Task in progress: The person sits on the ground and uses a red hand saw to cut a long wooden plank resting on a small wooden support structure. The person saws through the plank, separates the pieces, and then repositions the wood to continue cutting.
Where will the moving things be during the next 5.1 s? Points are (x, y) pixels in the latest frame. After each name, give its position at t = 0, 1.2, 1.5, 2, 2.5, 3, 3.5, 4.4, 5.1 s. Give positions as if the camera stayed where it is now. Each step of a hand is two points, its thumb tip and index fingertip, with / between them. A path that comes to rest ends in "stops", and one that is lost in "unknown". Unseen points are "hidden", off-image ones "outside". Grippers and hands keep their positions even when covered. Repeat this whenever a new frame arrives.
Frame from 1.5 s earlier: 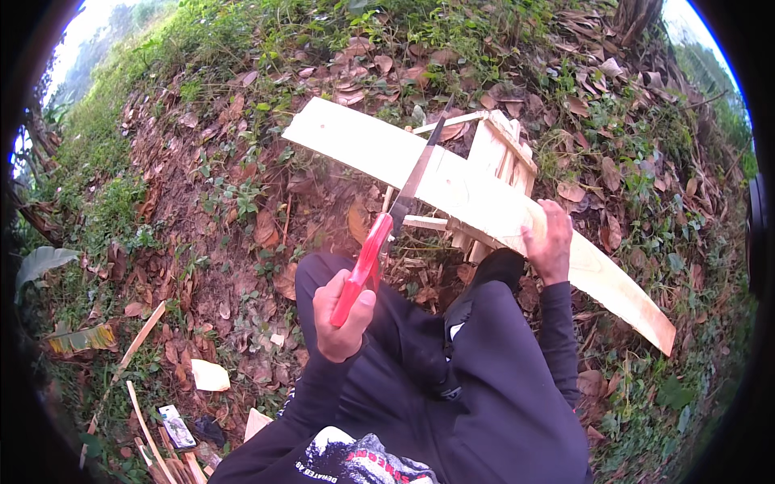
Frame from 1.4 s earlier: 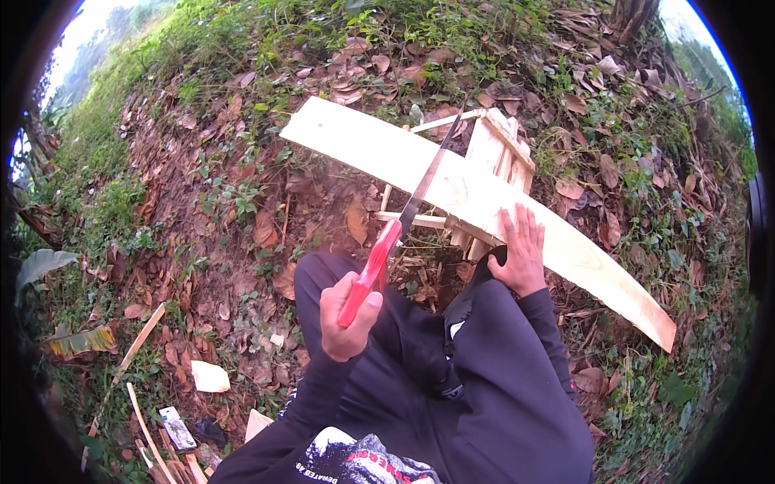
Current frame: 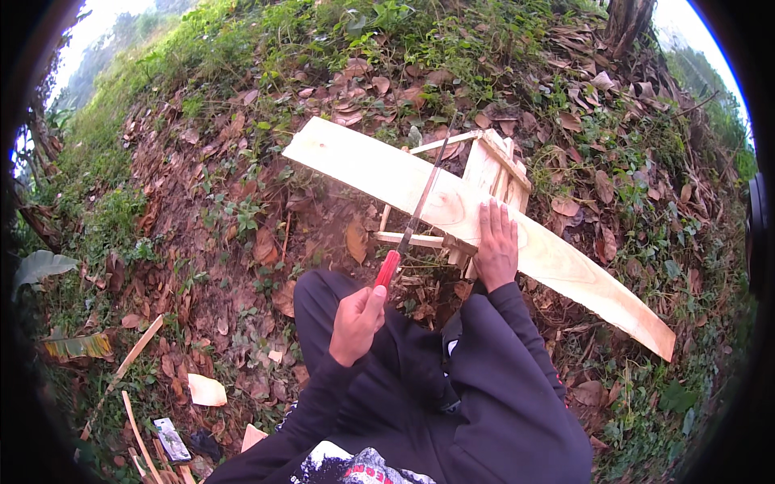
red-handled hand saw: (408, 232) (403, 265) (419, 235) (420, 242) (411, 261) (400, 214) (392, 244) (364, 249) (292, 244)
long pale wooden plank: (480, 218) (484, 215) (487, 215) (493, 215) (496, 217) (487, 218) (482, 221) (479, 223) (491, 190)
left hand: (382, 289)/(380, 314) (377, 316)/(371, 342) (399, 277)/(393, 305) (398, 289)/(390, 316) (389, 312)/(384, 337) (364, 282)/(367, 309) (365, 300)/(367, 325) (318, 305)/(325, 327) (257, 345)/(283, 338)

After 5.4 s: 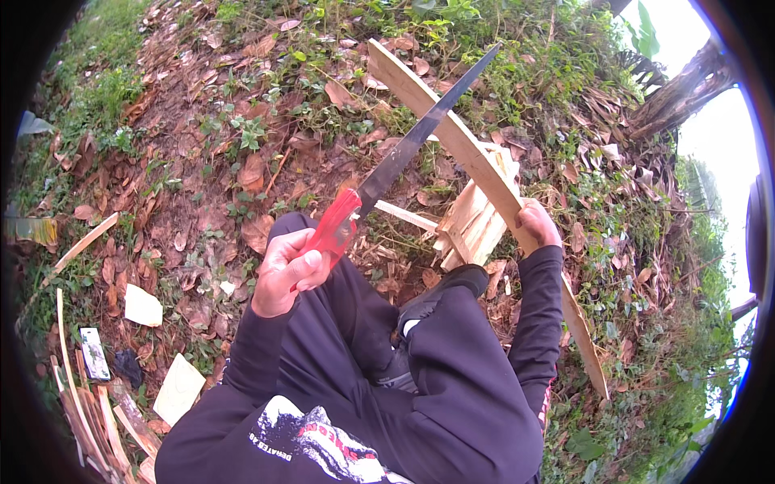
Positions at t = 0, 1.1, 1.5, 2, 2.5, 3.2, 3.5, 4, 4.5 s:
red-handled hand saw: (387, 172) (407, 203) (399, 222) (417, 251) (456, 223) (446, 238) (445, 230) (461, 214) (474, 224)
long pale wooden plank: (501, 194) (503, 197) (493, 206) (495, 214) (502, 219) (498, 221) (492, 216) (482, 214) (493, 225)
left hand: (314, 255)/(334, 252) (332, 270)/(337, 276) (330, 294)/(327, 306) (372, 308)/(357, 331) (423, 269)/(406, 290) (412, 279)/(397, 301) (409, 307)/(397, 298) (443, 257)/(434, 260) (453, 261)/(445, 263)
right hand: (519, 221)/(516, 217) (520, 224)/(514, 218) (505, 231)/(502, 214) (501, 238)/(503, 215) (504, 238)/(507, 214) (496, 245)/(504, 215) (498, 232)/(507, 211) (516, 224)/(517, 235) (520, 224)/(522, 235)

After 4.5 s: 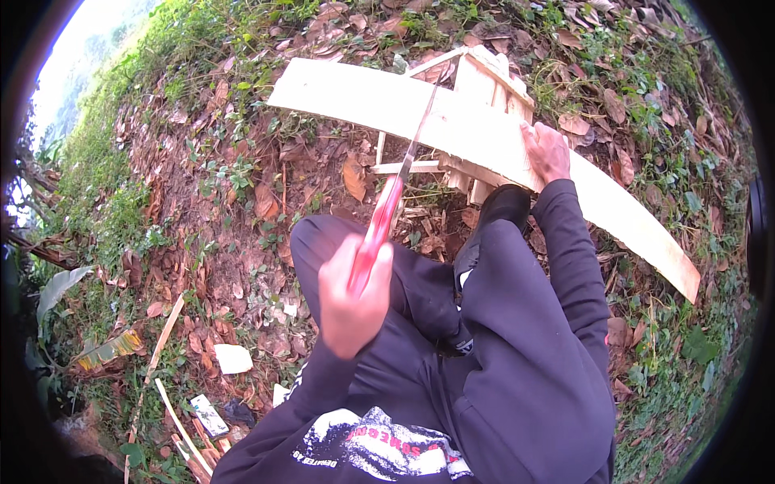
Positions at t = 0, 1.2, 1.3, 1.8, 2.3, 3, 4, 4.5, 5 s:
red-handled hand saw: (403, 173) (387, 136) (394, 120) (393, 169) (413, 149) (374, 182) (379, 192) (398, 169) (411, 156)
long pale wooden plank: (494, 142) (499, 131) (497, 132) (505, 141) (518, 133) (504, 126) (483, 138) (492, 145) (502, 147)
left hand: (392, 233)/(386, 238) (361, 207)/(357, 209) (381, 179)/(373, 190) (360, 231)/(355, 244) (375, 226)/(368, 244) (330, 288)/(333, 301) (370, 296)/(364, 303) (368, 256)/(376, 277) (376, 240)/(380, 263)
right hand: (524, 126)/(536, 138) (502, 111)/(514, 113) (498, 110)/(512, 113) (518, 123)/(533, 125) (521, 113)/(542, 113) (450, 106)/(476, 86) (467, 92)/(478, 111) (480, 95)/(491, 119) (486, 86)/(497, 109)

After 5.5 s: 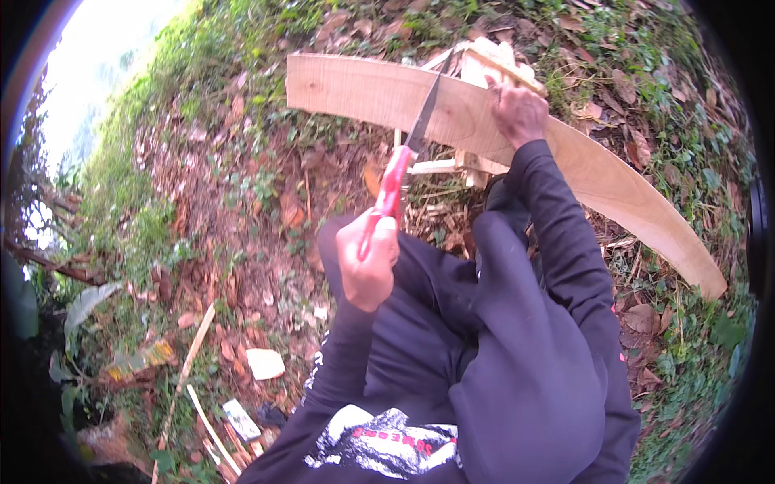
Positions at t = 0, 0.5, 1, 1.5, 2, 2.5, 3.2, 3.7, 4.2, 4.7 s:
red-handled hand saw: (411, 146) (405, 166) (407, 170) (369, 196) (287, 177) (321, 198) (285, 255) (285, 313) (289, 301) (294, 255)
long pale wooden plank: (511, 133) (497, 141) (499, 132) (481, 167) (475, 113) (469, 150) (466, 203) (479, 344) (476, 345) (466, 213)
left hand: (389, 225)/(395, 242) (386, 255)/(391, 273) (388, 259)/(393, 271) (326, 276)/(334, 282) (247, 279)/(265, 288) (320, 276)/(319, 282) (270, 267)/(272, 284) (263, 280)/(272, 296) (282, 273)/(290, 294) (309, 306)/(305, 312)
right hand: (489, 80)/(506, 105) (485, 87)/(502, 110) (489, 81)/(506, 103) (595, 156)/(596, 170) (556, 79)/(562, 99) (475, 114)/(485, 115) (544, 193)/(545, 181) (600, 252)/(602, 240) (654, 260)/(652, 248) (415, 169)/(431, 153)

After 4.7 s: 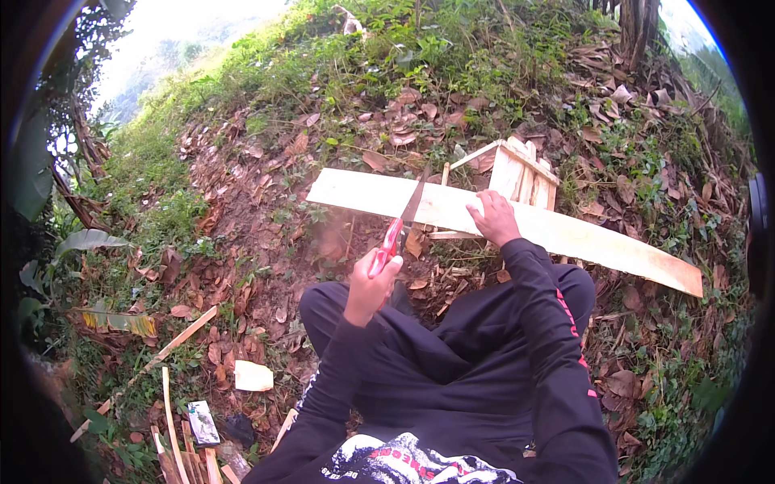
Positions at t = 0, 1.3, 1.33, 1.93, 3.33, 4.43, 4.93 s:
red-handled hand saw: (403, 219) (403, 219) (404, 219) (423, 196) (402, 204) (389, 194) (396, 199)
long pale wooden plank: (506, 221) (490, 193) (491, 193) (499, 201) (479, 209) (446, 194) (454, 200)
left hand: (398, 259)/(392, 265) (395, 241)/(396, 244) (396, 243)/(396, 245) (425, 220)/(424, 223) (399, 219)/(399, 225) (368, 236)/(366, 240) (373, 242)/(375, 242)
right hand: (470, 204)/(480, 199) (455, 162)/(464, 180) (455, 163)/(464, 180) (460, 168)/(463, 182) (444, 183)/(453, 192) (499, 212)/(510, 202) (501, 220)/(499, 207)

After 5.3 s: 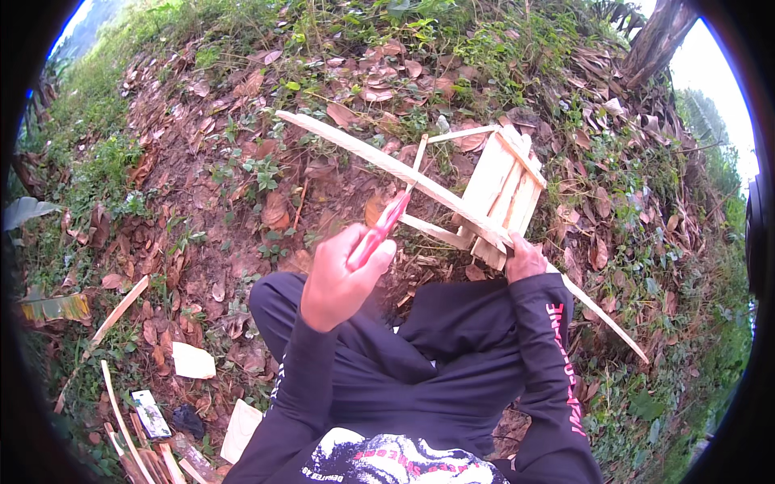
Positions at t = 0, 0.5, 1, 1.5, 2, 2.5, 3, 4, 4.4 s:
red-handled hand saw: (406, 195) (455, 148) (331, 67) (264, 152) stops
long pale wooden plank: (478, 219) (503, 213) (503, 213) (469, 200) (463, 180) (445, 178) (444, 181) (457, 185) (439, 192)
left hand: (389, 246)/(378, 253) (462, 178)/(441, 170) (315, 97)/(305, 99) (296, 111)/(286, 120) (343, 76)/(313, 83) (317, 79)/(305, 101) (310, 81)/(295, 105) (312, 76)/(290, 104) (306, 107)/(296, 123)
right hand: (517, 252)/(513, 234) (521, 240)/(521, 223) (515, 219)/(523, 210) (511, 192)/(510, 206) (505, 180)/(507, 187) (421, 124)/(423, 139) (419, 129)/(418, 144) (424, 132)/(421, 146) (411, 139)/(415, 146)

